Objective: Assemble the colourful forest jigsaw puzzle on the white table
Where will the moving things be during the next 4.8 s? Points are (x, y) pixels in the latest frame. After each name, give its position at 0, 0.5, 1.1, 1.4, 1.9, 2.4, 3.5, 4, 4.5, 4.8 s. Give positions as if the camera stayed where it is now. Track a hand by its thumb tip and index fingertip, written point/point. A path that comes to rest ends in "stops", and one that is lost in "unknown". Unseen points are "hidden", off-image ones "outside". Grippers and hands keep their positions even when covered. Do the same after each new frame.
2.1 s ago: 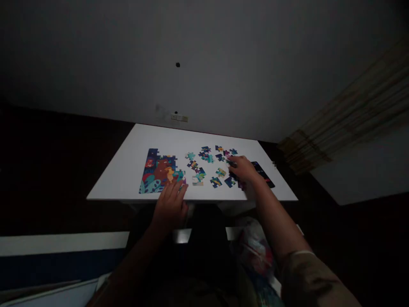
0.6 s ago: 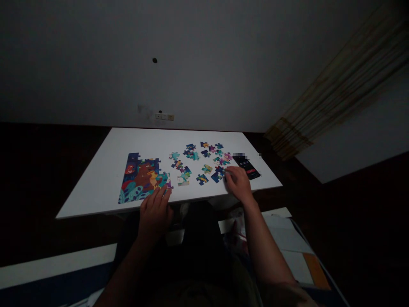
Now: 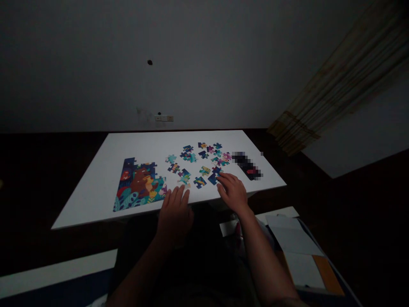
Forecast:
pale green and white edge puzzle piece: (184, 181) (191, 183) (190, 183) (188, 185) (174, 192) (178, 186) hidden hidden (184, 185) (180, 187)
light turquoise puzzle piece: (171, 159) (171, 159) (171, 159) (171, 159) (171, 159) (171, 159) (159, 180) (163, 179) stops
left hand: (190, 209)/(192, 192) (193, 209)/(196, 193) (158, 199)/(159, 184) (158, 200)/(158, 185) (157, 200)/(157, 186) (156, 201)/(156, 186) (145, 202)/(145, 187) (145, 202)/(148, 186) (159, 195)/(158, 181) (158, 195)/(154, 179)
right hand: (221, 185)/(216, 178) (221, 185)/(216, 178) (190, 191)/(193, 181) (188, 190)/(190, 185) (174, 192)/(173, 184) (180, 185)/(177, 180) (161, 178)/(156, 176) (180, 173)/(174, 171) (183, 192)/(180, 179) (182, 193)/(179, 183)

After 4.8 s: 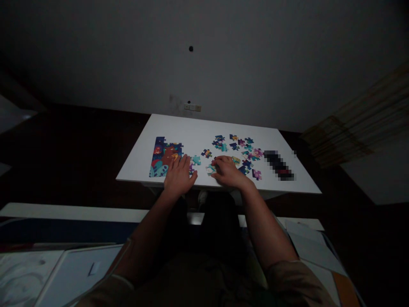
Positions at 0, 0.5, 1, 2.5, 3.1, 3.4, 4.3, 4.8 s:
pale green and white edge puzzle piece: (212, 170) (199, 169) (198, 170) (213, 170) hidden hidden hidden (213, 172)
pink and teal puzzle piece: hidden hidden hidden (241, 152) (209, 159) (201, 164) (198, 168) (197, 170)
right hand: (214, 175)/(212, 166) (200, 174)/(198, 166) (197, 174)/(197, 166) (235, 154)/(238, 148) (207, 163)/(206, 155) (205, 165)/(198, 160) (198, 168)/(199, 165) (224, 166)/(219, 159)

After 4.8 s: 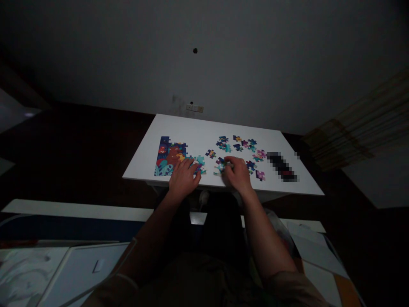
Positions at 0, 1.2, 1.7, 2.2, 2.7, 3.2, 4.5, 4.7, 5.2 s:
pale green and white edge puzzle piece: (218, 171) (214, 171) (206, 170) (210, 167) stops
right hand: (229, 166)/(224, 159) (214, 176)/(213, 167) (210, 173)/(208, 165) (208, 189)/(206, 175) (214, 192)/(210, 179) (237, 189)/(235, 181) (260, 182)/(260, 176) stops

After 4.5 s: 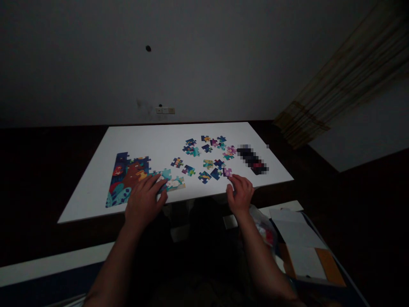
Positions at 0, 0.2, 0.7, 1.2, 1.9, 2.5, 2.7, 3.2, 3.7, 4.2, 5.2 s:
teal puzzle piece with navy patch: (194, 152) (194, 152) (194, 152) (194, 152) (194, 152) (194, 152) (194, 152) (194, 152) (194, 152) (194, 152) (183, 165)
right hand: (231, 186)/(230, 178) (230, 186)/(229, 178) (230, 186)/(229, 178) (230, 186)/(229, 178) (230, 187)/(229, 178) (231, 187)/(229, 178) (231, 187)/(229, 178) (231, 187)/(230, 178) (230, 187)/(229, 178) (215, 161)/(210, 154) (186, 165)/(188, 162)

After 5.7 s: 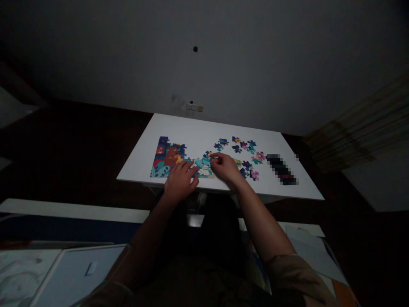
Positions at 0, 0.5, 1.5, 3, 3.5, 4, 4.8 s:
navy and teal puzzle piece: (238, 148) (238, 148) (238, 148) (238, 148) (238, 148) (225, 141) (229, 145)
right hand: (214, 162)/(211, 157) (211, 166)/(209, 160) (258, 157)/(253, 156) (256, 162)/(268, 173) (251, 159)/(257, 164) (226, 145)/(223, 137) (232, 147)/(229, 141)

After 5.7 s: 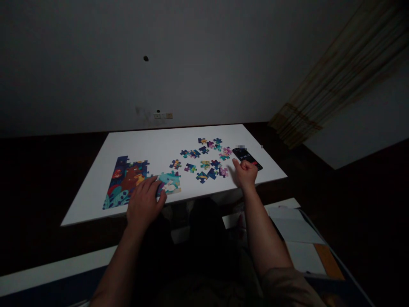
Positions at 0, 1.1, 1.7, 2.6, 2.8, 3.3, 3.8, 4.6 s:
yellow-green puzzle piece: (205, 165) (205, 165) (205, 165) (205, 165) (205, 165) (203, 166) (183, 184) (182, 187)
right hand: (235, 161)/(245, 172) (237, 161)/(242, 171) (236, 161)/(242, 171) (230, 162)/(234, 169) (214, 166)/(213, 160) (201, 167)/(203, 165) (185, 184)/(186, 180) (184, 188)/(188, 182)

